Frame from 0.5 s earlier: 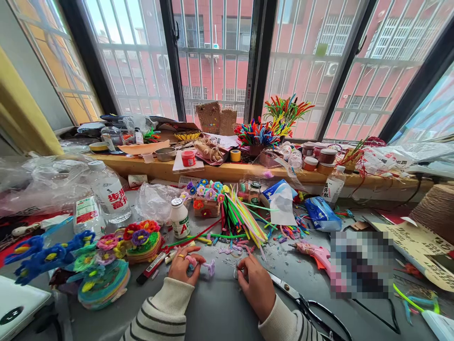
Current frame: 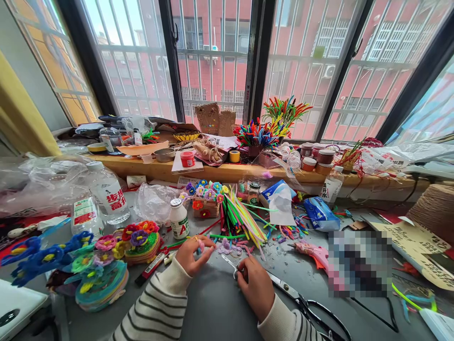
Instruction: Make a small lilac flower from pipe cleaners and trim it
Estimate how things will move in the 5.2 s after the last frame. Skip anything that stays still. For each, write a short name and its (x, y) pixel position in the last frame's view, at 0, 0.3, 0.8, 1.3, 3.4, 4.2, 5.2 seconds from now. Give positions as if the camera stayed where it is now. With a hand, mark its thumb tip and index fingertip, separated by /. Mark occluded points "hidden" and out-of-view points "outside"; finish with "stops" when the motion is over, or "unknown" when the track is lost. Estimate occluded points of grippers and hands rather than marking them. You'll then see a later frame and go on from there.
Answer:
lilac pipe cleaner flower with stem: (201, 247) (222, 288) stops
small silver scissors: (233, 266) (231, 268) (233, 266) (234, 264) (229, 276) stops
left hand: (212, 250)/(214, 254) (208, 246)/(207, 246) (204, 239)/(206, 242) (219, 236)/(222, 235) (232, 247)/(237, 243) (228, 241)/(233, 237) (230, 245)/(235, 240)

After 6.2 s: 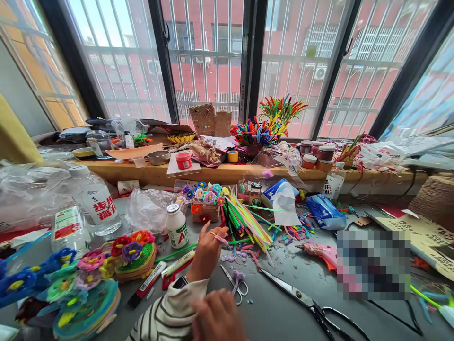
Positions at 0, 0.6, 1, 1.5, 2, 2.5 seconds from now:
short yellow pipe cleaner: hidden (226, 264) (226, 257) (238, 252) (234, 270) (229, 274)
left hand: (224, 238)/(229, 231) (233, 240)/(232, 232) (237, 243)/(235, 237) (240, 255)/(239, 253) (244, 259)/(240, 262) (244, 261)/(238, 264)
right hand: (199, 314)/(192, 307) (244, 250)/(238, 256) (239, 250)/(238, 252) (246, 246)/(242, 253) (247, 247)/(245, 253) (245, 252)/(247, 262)

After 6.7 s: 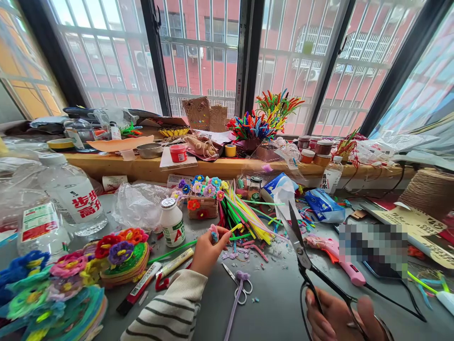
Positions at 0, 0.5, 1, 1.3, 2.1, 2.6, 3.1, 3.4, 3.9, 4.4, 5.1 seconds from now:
large black-handled scissors: (305, 260) (271, 250) (259, 275) (261, 272) (263, 270) (263, 275) (263, 277) (263, 277) (262, 278) (263, 276) (263, 275)
short yellow pipe cleaner: (235, 228) (230, 224) (229, 224) (231, 228) (234, 230) (235, 236) (235, 237) (236, 240) (236, 241) (239, 244) (242, 245)
left hand: (232, 233)/(230, 237) (226, 230)/(225, 232) (227, 230)/(225, 234) (230, 233)/(228, 237) (231, 234)/(231, 238) (234, 237)/(232, 244) (233, 240)/(233, 240) (234, 241)/(235, 244) (235, 241)/(235, 244) (239, 245)/(238, 249) (241, 247)/(240, 251)
right hand: (368, 302)/(312, 309) (281, 265)/(276, 281) (282, 309)/(265, 307) (279, 305)/(264, 301) (287, 310)/(268, 304) (286, 300)/(271, 312) (280, 296)/(275, 312) (286, 307)/(275, 314) (277, 301)/(275, 320) (282, 293)/(273, 315) (288, 295)/(273, 314)

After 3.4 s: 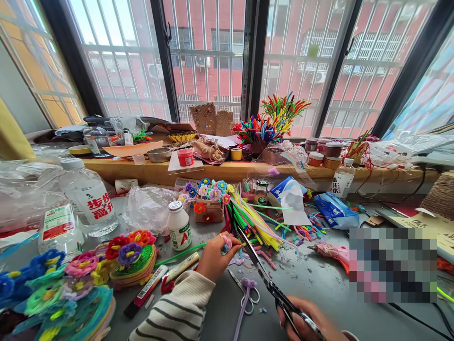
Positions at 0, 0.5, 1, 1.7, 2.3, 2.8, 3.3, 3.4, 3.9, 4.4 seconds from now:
large black-handled scissors: (271, 285) (269, 287) (271, 284) (270, 283) (273, 278) (302, 293) (338, 309) stops
left hand: (240, 246)/(241, 249) (241, 246)/(241, 249) (245, 250)/(244, 254) (247, 253)/(246, 256) (247, 254)/(246, 257) (227, 239)/(223, 243) (224, 238)/(221, 242) (224, 238)/(222, 240) (226, 241)/(225, 242) (226, 242)/(225, 242)
right hand: (296, 320)/(284, 327) (287, 313)/(285, 333) (291, 304)/(282, 328) (298, 306)/(282, 326) (283, 302)/(287, 326) outside/(322, 336) (360, 328)/(350, 331) (322, 306)/(312, 310) (272, 249)/(273, 251) (275, 249)/(272, 249)

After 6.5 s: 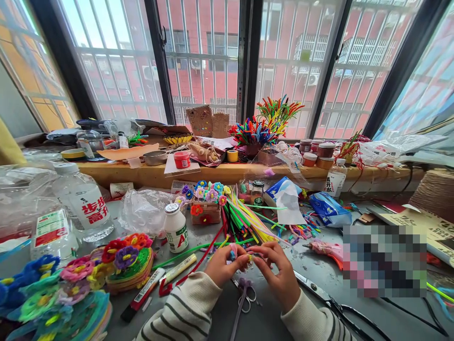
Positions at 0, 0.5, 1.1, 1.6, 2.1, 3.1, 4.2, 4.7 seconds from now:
tiny yellow pipe cleaner coil: (251, 258) (250, 258) (249, 256) (248, 261) (248, 262) (248, 262) (247, 267) (244, 269)
left hand: (251, 256)/(248, 264) (250, 255)/(251, 262) (247, 255)/(242, 253) (250, 262)/(243, 253) (248, 254)/(245, 258) (250, 259)/(251, 266) (255, 260)/(253, 262) (253, 261)/(257, 250)
right hand: (257, 258)/(251, 252) (255, 260)/(250, 258) (255, 259)/(248, 253) (246, 268)/(242, 264) (249, 261)/(249, 264) (251, 263)/(253, 267) (252, 266)/(245, 267) (249, 270)/(240, 261)

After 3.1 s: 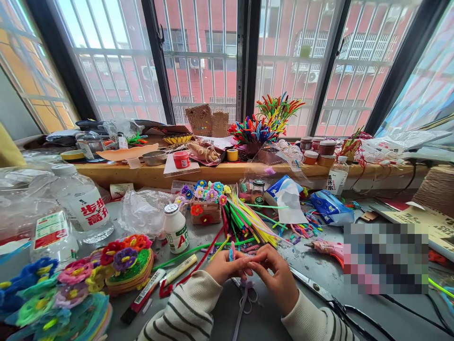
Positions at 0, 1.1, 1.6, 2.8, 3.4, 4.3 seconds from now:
lilac pipe cleaner flower with stem: (243, 304) (243, 304) (243, 304) (243, 304) (243, 304) (247, 259)
tiny yellow pipe cleaner coil: (249, 262) (247, 267) (245, 270) (254, 263) (250, 262) (257, 258)
left hand: (251, 259)/(251, 266) (256, 261)/(254, 262) (254, 262)/(258, 250) (254, 267)/(249, 263) (253, 261)/(247, 265) (250, 264)/(238, 259)
right hand: (251, 263)/(253, 267) (253, 267)/(245, 268) (250, 271)/(240, 262) (256, 256)/(257, 260) (254, 258)/(253, 263) (264, 258)/(262, 259)

